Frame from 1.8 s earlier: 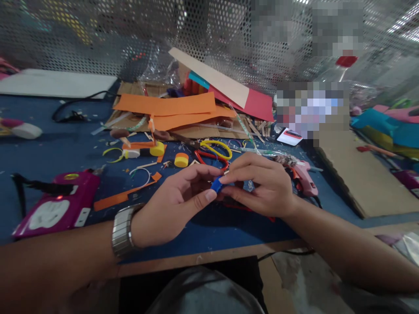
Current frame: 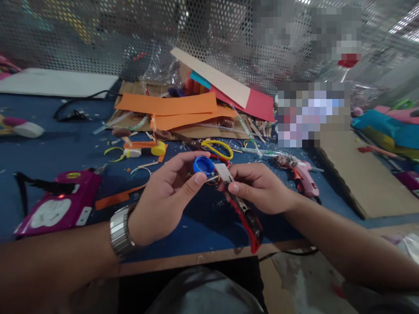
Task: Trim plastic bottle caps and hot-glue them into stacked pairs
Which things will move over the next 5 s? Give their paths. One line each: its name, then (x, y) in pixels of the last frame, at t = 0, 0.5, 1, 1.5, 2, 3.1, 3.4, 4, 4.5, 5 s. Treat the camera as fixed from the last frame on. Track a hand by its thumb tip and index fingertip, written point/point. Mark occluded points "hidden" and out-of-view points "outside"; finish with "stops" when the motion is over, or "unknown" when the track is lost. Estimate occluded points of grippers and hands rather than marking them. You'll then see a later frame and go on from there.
blue bottle cap: (204, 167) (208, 173) (205, 169) (206, 171) (205, 170) (205, 173) (207, 175) (207, 176) (209, 177) (207, 172)
red and black utility knife: (242, 208) (250, 214) (251, 215) (250, 214) (252, 215) (247, 215) (249, 212) (247, 213) (244, 200) (255, 173)
left hand: (211, 170)/(209, 157) (218, 179)/(209, 164) (216, 175)/(204, 164) (218, 178)/(205, 166) (214, 178)/(203, 166) (215, 181)/(204, 168) (218, 183)/(205, 169) (219, 184)/(206, 170) (223, 183)/(204, 175) (215, 173)/(211, 168)
right hand: (224, 191)/(222, 193) (223, 193)/(225, 199) (223, 193)/(226, 201) (222, 191)/(225, 197) (222, 191)/(226, 199) (222, 190)/(223, 200) (224, 188)/(224, 199) (224, 190)/(223, 200) (227, 181)/(222, 184) (250, 161)/(235, 159)

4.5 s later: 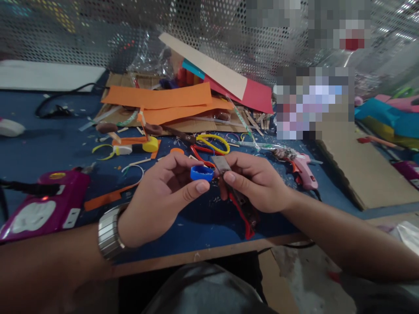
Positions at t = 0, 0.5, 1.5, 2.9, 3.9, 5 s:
blue bottle cap: (202, 174) (200, 168) (197, 169) (209, 182) (210, 183) (211, 184)
red and black utility knife: (238, 197) (250, 167) (238, 181) (241, 187) (241, 189) (245, 187)
left hand: (216, 180)/(197, 171) (207, 169)/(204, 164) (206, 173)/(201, 171) (222, 195)/(212, 176) (225, 198)/(212, 178) (224, 196)/(210, 179)
right hand: (220, 177)/(217, 181) (245, 155)/(229, 154) (224, 179)/(208, 170) (223, 189)/(219, 191) (220, 192)/(218, 191) (223, 191)/(221, 193)

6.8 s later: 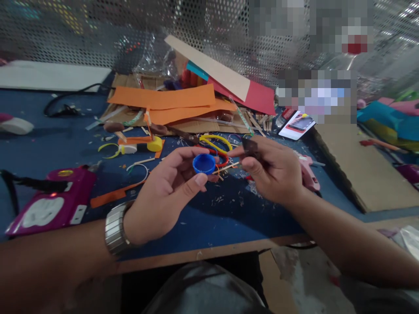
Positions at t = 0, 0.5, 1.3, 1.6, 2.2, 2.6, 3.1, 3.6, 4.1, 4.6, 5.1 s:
blue bottle cap: (204, 165) (205, 166) (207, 170) (207, 170) (207, 172) (209, 174) (209, 173) (207, 173) (209, 174) (206, 174) (206, 172)
red and black utility knife: (253, 155) (249, 196) (252, 207) (252, 207) (254, 209) (253, 209) (253, 208) (250, 210) (250, 207) (242, 185) (246, 183)
left hand: (214, 173)/(209, 158) (216, 174)/(207, 159) (218, 180)/(207, 165) (219, 180)/(208, 166) (220, 181)/(206, 167) (218, 185)/(207, 167) (218, 185)/(207, 167) (216, 184)/(206, 166) stops
right hand: (240, 161)/(231, 162) (228, 172)/(231, 155) (225, 177)/(216, 168) (224, 177)/(217, 169) (224, 178)/(219, 171) (223, 176)/(217, 170) (224, 176)/(219, 169) (222, 180)/(217, 173) (223, 176)/(219, 168) (224, 185)/(219, 173) (226, 177)/(221, 166)

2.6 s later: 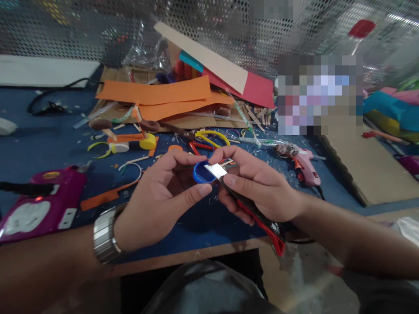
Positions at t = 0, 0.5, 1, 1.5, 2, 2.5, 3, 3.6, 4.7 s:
red and black utility knife: (251, 208) (250, 208) (247, 210) (248, 207) (238, 183) (244, 181) (241, 182) (240, 181) (247, 196)
left hand: (214, 184)/(201, 165) (214, 184)/(202, 165) (212, 183)/(200, 164) (215, 183)/(200, 165) (214, 183)/(197, 164) (213, 181)/(197, 164) (213, 179)/(195, 165) (212, 179)/(196, 164) (217, 180)/(211, 159)
right hand: (218, 175)/(212, 168) (219, 175)/(214, 167) (217, 179)/(212, 171) (219, 175)/(214, 166) (220, 184)/(214, 171) (222, 175)/(217, 163) (219, 180)/(212, 165) (217, 179)/(211, 165) (220, 165)/(219, 157)

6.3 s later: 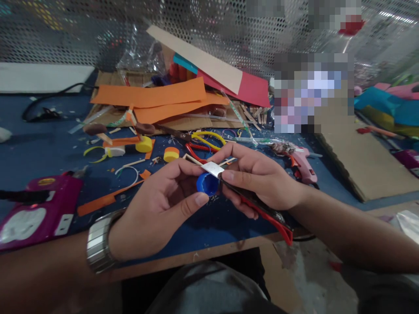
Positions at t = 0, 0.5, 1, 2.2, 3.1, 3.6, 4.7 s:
blue bottle cap: (208, 184) (210, 186) (211, 189) (207, 179) (209, 188) (205, 176) (211, 189)
red and black utility knife: (251, 201) (251, 201) (249, 201) (246, 191) (246, 191) (246, 191) hidden
left hand: (218, 197)/(207, 180) (221, 199)/(208, 185) (222, 202)/(213, 188) (211, 191)/(209, 171) (215, 199)/(214, 177) (214, 188)/(210, 166) (227, 203)/(222, 183)
right hand: (216, 172)/(214, 167) (215, 175)/(213, 168) (213, 176)/(212, 170) (216, 178)/(210, 171) (216, 180)/(218, 185) (235, 168)/(234, 183) (213, 184)/(210, 181)

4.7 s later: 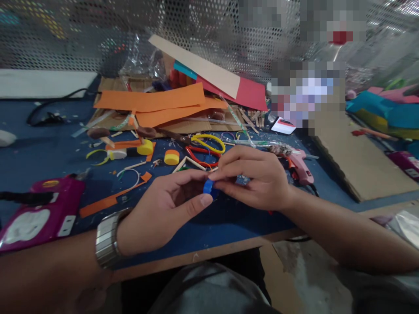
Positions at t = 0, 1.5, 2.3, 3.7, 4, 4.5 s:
blue bottle cap: (210, 189) (212, 195) (212, 195) (214, 201) (212, 200) (214, 203)
left hand: (226, 203)/(221, 184) (228, 205)/(214, 198) (222, 188)/(219, 198) (230, 200)/(219, 206) (224, 195)/(216, 207) (232, 213)/(220, 204)
right hand: (213, 185)/(210, 182) (213, 191)/(212, 191) (212, 191)/(211, 184) (214, 193)/(214, 193) (215, 191)/(214, 193) (216, 197)/(214, 198)

